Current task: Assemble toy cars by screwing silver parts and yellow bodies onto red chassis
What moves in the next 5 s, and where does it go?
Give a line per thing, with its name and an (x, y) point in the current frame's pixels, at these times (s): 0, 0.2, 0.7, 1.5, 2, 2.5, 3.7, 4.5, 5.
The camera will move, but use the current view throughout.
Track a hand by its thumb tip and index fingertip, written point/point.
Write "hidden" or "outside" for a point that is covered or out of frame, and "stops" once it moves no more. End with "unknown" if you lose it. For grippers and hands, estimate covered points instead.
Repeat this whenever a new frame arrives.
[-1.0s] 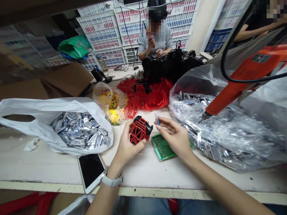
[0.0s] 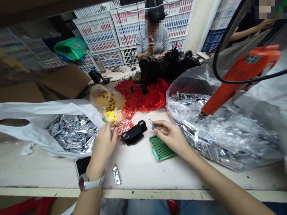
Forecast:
black toy car body: (134, 133) (134, 133) (143, 135) (152, 142) (145, 136) (138, 128) (146, 132) (141, 135) (138, 136)
red plastic car frame: (124, 127) (124, 127) (136, 129) (151, 137) (143, 137) (139, 131) (144, 135) (134, 133) (131, 136)
silver side panel with blue stripe: (152, 124) (156, 122) (159, 121) hidden hidden (161, 122) (161, 122) (161, 122) (157, 122)
left hand: (117, 128)/(117, 122) (118, 129)/(117, 123) (131, 132)/(134, 126) (146, 136)/(141, 124) (146, 140)/(139, 129) (142, 132)/(135, 124) (142, 132)/(134, 121) (134, 129)/(117, 116) (124, 127)/(126, 119)
right hand: (154, 130)/(150, 124) (160, 127)/(153, 121) (162, 124)/(157, 121) (150, 128)/(151, 119) (149, 131)/(147, 118) (142, 145)/(140, 124) (146, 132)/(148, 126) (153, 122)/(151, 121) (163, 124)/(160, 124)

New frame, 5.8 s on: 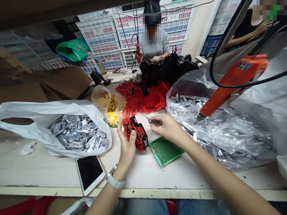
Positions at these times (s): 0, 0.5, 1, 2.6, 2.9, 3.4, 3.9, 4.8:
black toy car body: (139, 134) (133, 128) (132, 129) (133, 134) (134, 135) (136, 133) (138, 134) (136, 135)
red plastic car frame: (134, 133) (127, 131) (125, 131) (124, 132) (124, 132) (127, 133) (127, 133) (127, 136)
silver side panel with blue stripe: (149, 121) (137, 130) (135, 131) (132, 136) (133, 136) (138, 136) (140, 140) (140, 137)
left hand: (133, 129)/(121, 118) (135, 133)/(117, 121) (134, 134)/(113, 123) (126, 131)/(121, 122) (130, 130)/(121, 123) (133, 133)/(121, 123) (132, 135)/(121, 123) (136, 136)/(121, 127)
right hand: (152, 126)/(146, 124) (140, 137)/(136, 132) (141, 140)/(136, 133) (134, 154)/(131, 140) (138, 153)/(133, 140) (140, 144)/(139, 141) (141, 146)/(141, 149) (142, 146)/(138, 140)

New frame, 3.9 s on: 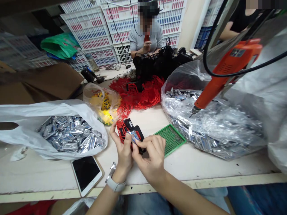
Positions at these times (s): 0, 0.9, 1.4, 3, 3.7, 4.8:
black toy car body: (134, 131) (131, 132) (134, 134) (132, 140) (129, 139) hidden
red plastic car frame: (122, 131) (122, 134) (122, 132) (118, 134) (115, 134) hidden
silver side panel with blue stripe: (134, 137) (133, 134) (133, 135) (131, 142) (129, 143) (125, 144)
left hand: (127, 132)/(116, 121) (131, 133)/(116, 125) (128, 134)/(118, 125) (122, 137)/(123, 125) (121, 137)/(115, 128) unknown
right hand: (137, 143)/(136, 146) (138, 143)/(134, 137) (136, 140)/(134, 137) (130, 143)/(130, 134) (128, 148)/(128, 133) (130, 157)/(130, 154)

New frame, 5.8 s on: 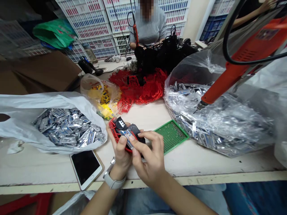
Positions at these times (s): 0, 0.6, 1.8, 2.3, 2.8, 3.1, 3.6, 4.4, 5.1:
black toy car body: (130, 134) (140, 133) (145, 136) (146, 136) (143, 138) stops
red plastic car frame: (115, 132) (131, 132) (136, 133) (136, 133) (133, 134) (133, 133) (134, 134) (133, 133) (136, 136)
silver side panel with blue stripe: (129, 137) (138, 132) (144, 136) (145, 135) (141, 138) (142, 138) (142, 138) stops
orange electric screwdriver: (242, 62) (249, 64) (192, 111) (192, 112) hidden hidden hidden hidden (200, 114)
left hand: (126, 134)/(117, 123) (138, 125)/(129, 119) (144, 128)/(136, 121) (145, 128)/(133, 120) (141, 129)/(131, 122) (141, 130)/(132, 122) (142, 130)/(132, 122) stops
right hand: (136, 149)/(130, 141) (255, 70)/(228, 76) (169, 123)/(166, 119) (167, 124)/(164, 119) (252, 99)/(220, 117) (222, 123)/(198, 121) (226, 120)/(199, 120) (201, 129)/(186, 126) (175, 124)/(171, 119)

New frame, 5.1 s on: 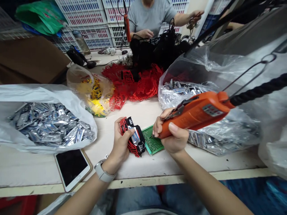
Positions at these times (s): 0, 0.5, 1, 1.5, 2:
red plastic car frame: (127, 135) (126, 139) (126, 140) stops
orange electric screwdriver: (193, 115) (190, 116) (213, 119) (200, 118) (197, 118)
left hand: (135, 128)/(125, 120) (132, 128)/(124, 120) (125, 123)/(121, 121) stops
right hand: (167, 124)/(164, 118) (164, 124)/(161, 118) (214, 112)/(195, 110) (180, 120)/(171, 112) (178, 114)/(168, 113)

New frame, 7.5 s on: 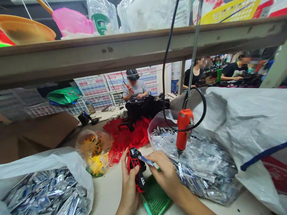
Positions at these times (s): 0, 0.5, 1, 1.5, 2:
black toy car body: (139, 169) (141, 167) (138, 163) (137, 163) (133, 164)
red plastic car frame: (133, 168) (135, 168) (133, 164) (132, 164) (127, 167)
silver side panel with blue stripe: (146, 161) (143, 164) (142, 159) (143, 160) (137, 163)
left hand: (136, 162)/(127, 151) (136, 162)/(126, 151) (134, 163)/(120, 151) (134, 162)/(119, 154) (138, 165)/(116, 157)
right hand: (150, 162)/(144, 161) (150, 166)/(140, 163) (144, 167)/(141, 161) (146, 165)/(142, 162) (144, 170)/(137, 166)

